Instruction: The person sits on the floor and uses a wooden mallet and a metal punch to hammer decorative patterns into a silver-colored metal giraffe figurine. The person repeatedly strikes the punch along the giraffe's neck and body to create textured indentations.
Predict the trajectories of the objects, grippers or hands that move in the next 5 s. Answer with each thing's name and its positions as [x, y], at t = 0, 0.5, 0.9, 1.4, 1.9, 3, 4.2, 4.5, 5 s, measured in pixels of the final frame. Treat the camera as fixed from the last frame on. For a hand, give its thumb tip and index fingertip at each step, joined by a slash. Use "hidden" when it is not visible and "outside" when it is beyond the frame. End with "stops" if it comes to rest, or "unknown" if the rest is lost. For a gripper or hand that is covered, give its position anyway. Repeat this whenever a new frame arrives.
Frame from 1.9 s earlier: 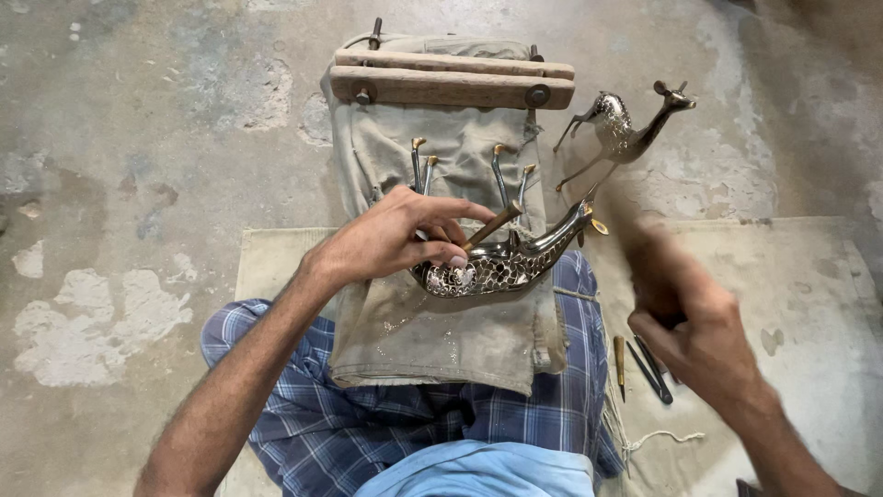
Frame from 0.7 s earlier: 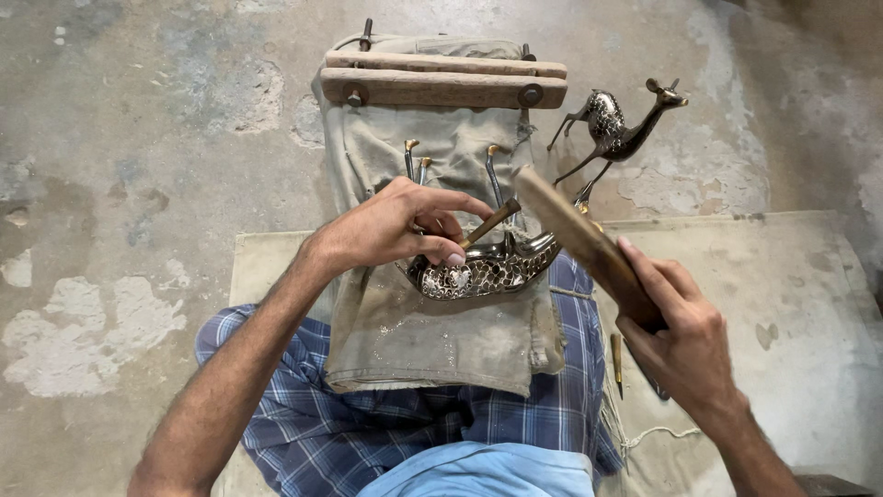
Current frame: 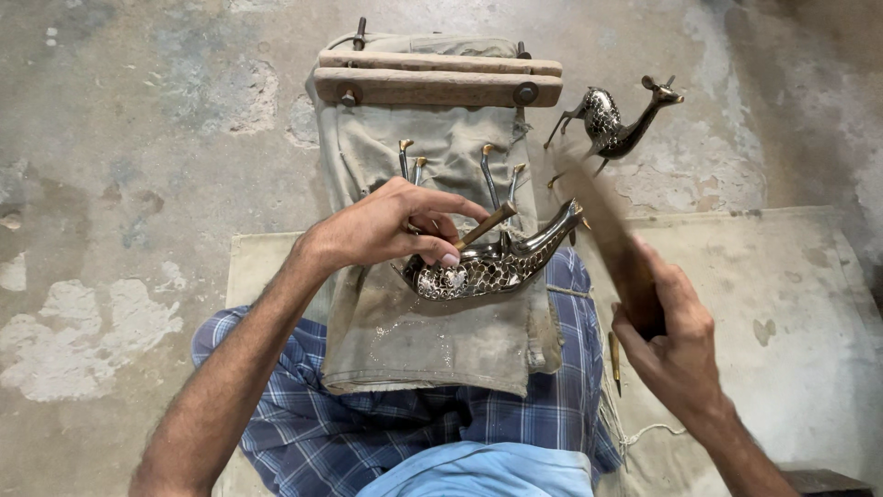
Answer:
flat wooden mallet: [618, 248] [637, 243] [603, 261] [620, 266] [629, 253] [584, 274] [600, 246] [620, 235] [594, 260]
right hand: [619, 311]/[644, 240] [618, 311]/[663, 244] [618, 321]/[636, 255] [615, 317]/[648, 251] [608, 316]/[656, 252] [609, 330]/[610, 261] [621, 310]/[634, 238] [613, 307]/[645, 234] [614, 324]/[622, 253]

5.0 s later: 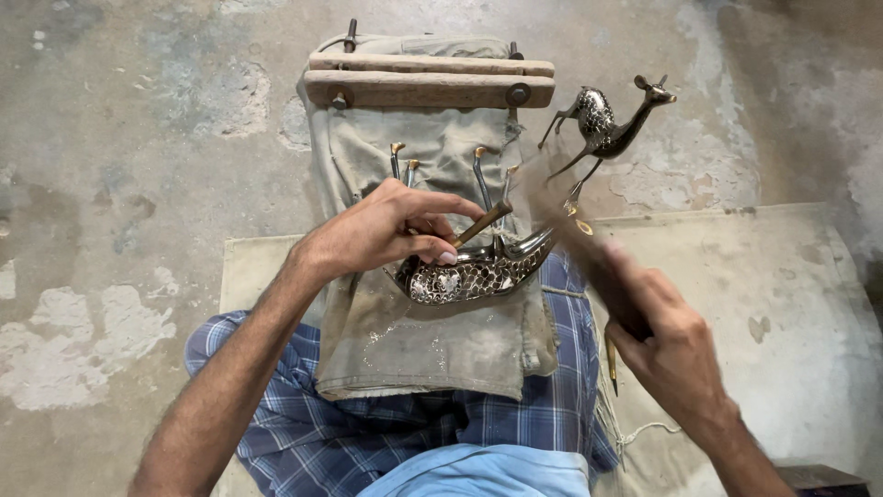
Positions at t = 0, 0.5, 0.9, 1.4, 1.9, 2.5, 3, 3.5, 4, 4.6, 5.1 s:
flat wooden mallet: [590, 260] [581, 258] [598, 259] [580, 266] [585, 262] [574, 281] [575, 278] [571, 269] [591, 247] [612, 232] [584, 253]
metal punch: [481, 224] [482, 226] [483, 227] [485, 227] [493, 229] [496, 235] [491, 231] [468, 219] stops
left hand: [455, 254]/[482, 212] [448, 251]/[484, 211] [447, 253]/[485, 212] [451, 256]/[484, 215] [463, 258]/[492, 217] [462, 248]/[495, 220] [460, 256]/[492, 227] [442, 254]/[467, 206] stops
right hand: [611, 324]/[618, 253] [608, 329]/[613, 254] [609, 324]/[631, 260] [595, 334]/[609, 264] [585, 332]/[614, 257] [587, 354]/[602, 282] [589, 350]/[603, 277] [602, 331]/[599, 264] [628, 310]/[625, 238] [619, 309]/[633, 230] [619, 320]/[614, 246]

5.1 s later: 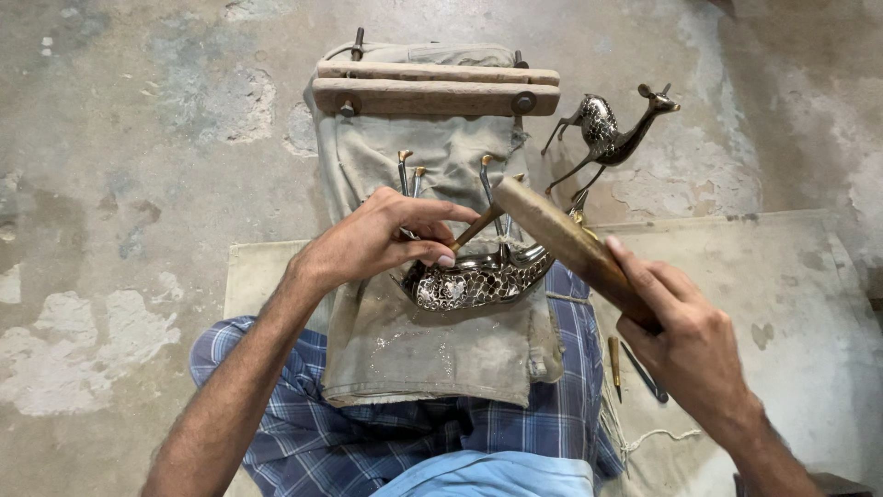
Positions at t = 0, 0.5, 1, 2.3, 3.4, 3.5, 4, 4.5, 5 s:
flat wooden mallet: [586, 257] [583, 254] [586, 258] [630, 260] [561, 176] [558, 158] [515, 73] [508, 77] [471, 72]
metal punch: [476, 228] [477, 230] [479, 230] [483, 235] [387, 214] stops
left hand: [449, 259]/[477, 214] [448, 259]/[480, 217] [449, 257]/[480, 222] [449, 261]/[481, 227] [414, 238]/[379, 205] stops
right hand: [621, 323]/[617, 250] [619, 325]/[616, 251] [617, 319]/[624, 255] [630, 313]/[665, 249] [588, 208]/[557, 152] [575, 182]/[526, 126] [499, 88]/[421, 59] [509, 83]/[433, 46] [507, 84]/[437, 22]

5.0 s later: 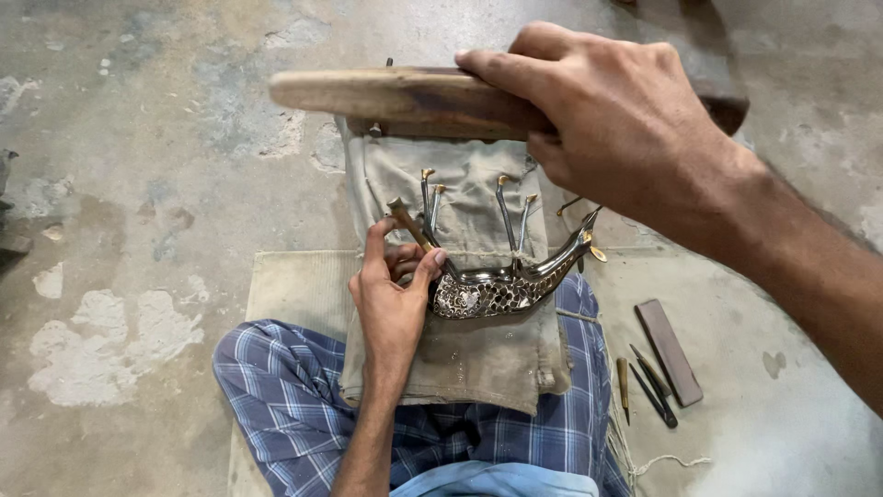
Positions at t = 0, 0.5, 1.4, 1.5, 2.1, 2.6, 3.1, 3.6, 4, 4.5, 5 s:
flat wooden mallet: [504, 105] [709, 192] [635, 198] [639, 188] [617, 285] [664, 281] [652, 310] [641, 302] [642, 313] [638, 308] [662, 315]
metal punch: [413, 228] [448, 218] [472, 229] [492, 240] [514, 262] [514, 261] [515, 263] [514, 270] [519, 272] stops
left hand: [437, 251]/[407, 221] [458, 252]/[443, 200] [464, 265]/[473, 202] [478, 271]/[496, 217] [491, 282]/[524, 250] [490, 283]/[519, 248] [489, 283]/[518, 252] [492, 289]/[526, 260] [494, 292]/[529, 262] stops
right hand: [535, 116]/[476, 62] [579, 286]/[589, 243] [599, 255]/[615, 237] [599, 249]/[616, 231] [633, 341]/[652, 281] [659, 338]/[682, 269] [663, 343]/[678, 283] [657, 345]/[677, 283] [657, 354]/[668, 298] [649, 354]/[674, 297] [652, 358]/[682, 303]

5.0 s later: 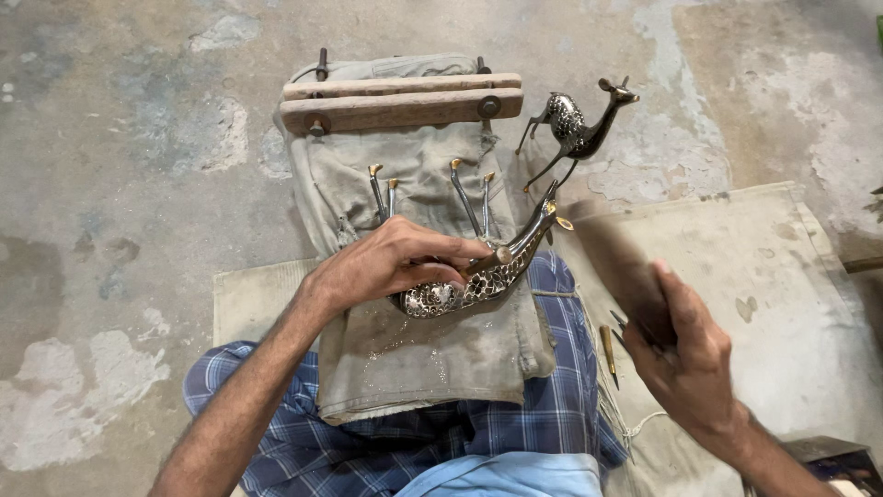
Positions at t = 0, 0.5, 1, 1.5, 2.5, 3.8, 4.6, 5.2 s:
flat wooden mallet: [629, 280] [609, 288] [615, 293] [660, 387] [599, 212] [618, 234] [598, 156] [632, 201]
metal punch: [484, 264] [486, 266] [500, 276] [506, 309] [470, 241] [473, 242] [455, 236] [457, 234]
left hand: [457, 283]/[490, 254] [458, 285]/[494, 255] [462, 297]/[503, 277] [453, 290]/[513, 292] [468, 272]/[468, 219] [468, 267]/[474, 225] [466, 264]/[448, 217] [465, 264]/[449, 216]
right hand: [626, 324]/[646, 266] [620, 322]/[628, 265] [610, 331]/[641, 280] [609, 340]/[643, 323] [612, 271]/[626, 210] [639, 252]/[615, 194] [646, 227]/[630, 148] [648, 228]/[623, 170]

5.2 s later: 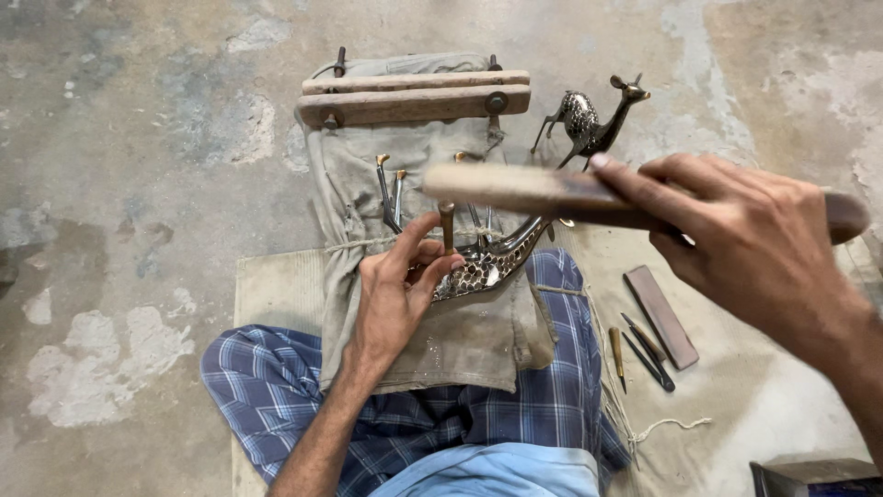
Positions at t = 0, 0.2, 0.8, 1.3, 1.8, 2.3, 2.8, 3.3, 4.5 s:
flat wooden mallet: [628, 202] [633, 205] [604, 192] [626, 210] [621, 210] [610, 229] [599, 151] [628, 192] [639, 186]
right hand: [645, 230]/[617, 170] [650, 236]/[615, 176] [643, 243]/[607, 176] [636, 238]/[612, 175] [644, 234]/[614, 171] [630, 258]/[590, 197] [639, 199]/[620, 122] [655, 217]/[612, 164] [656, 209]/[608, 144]

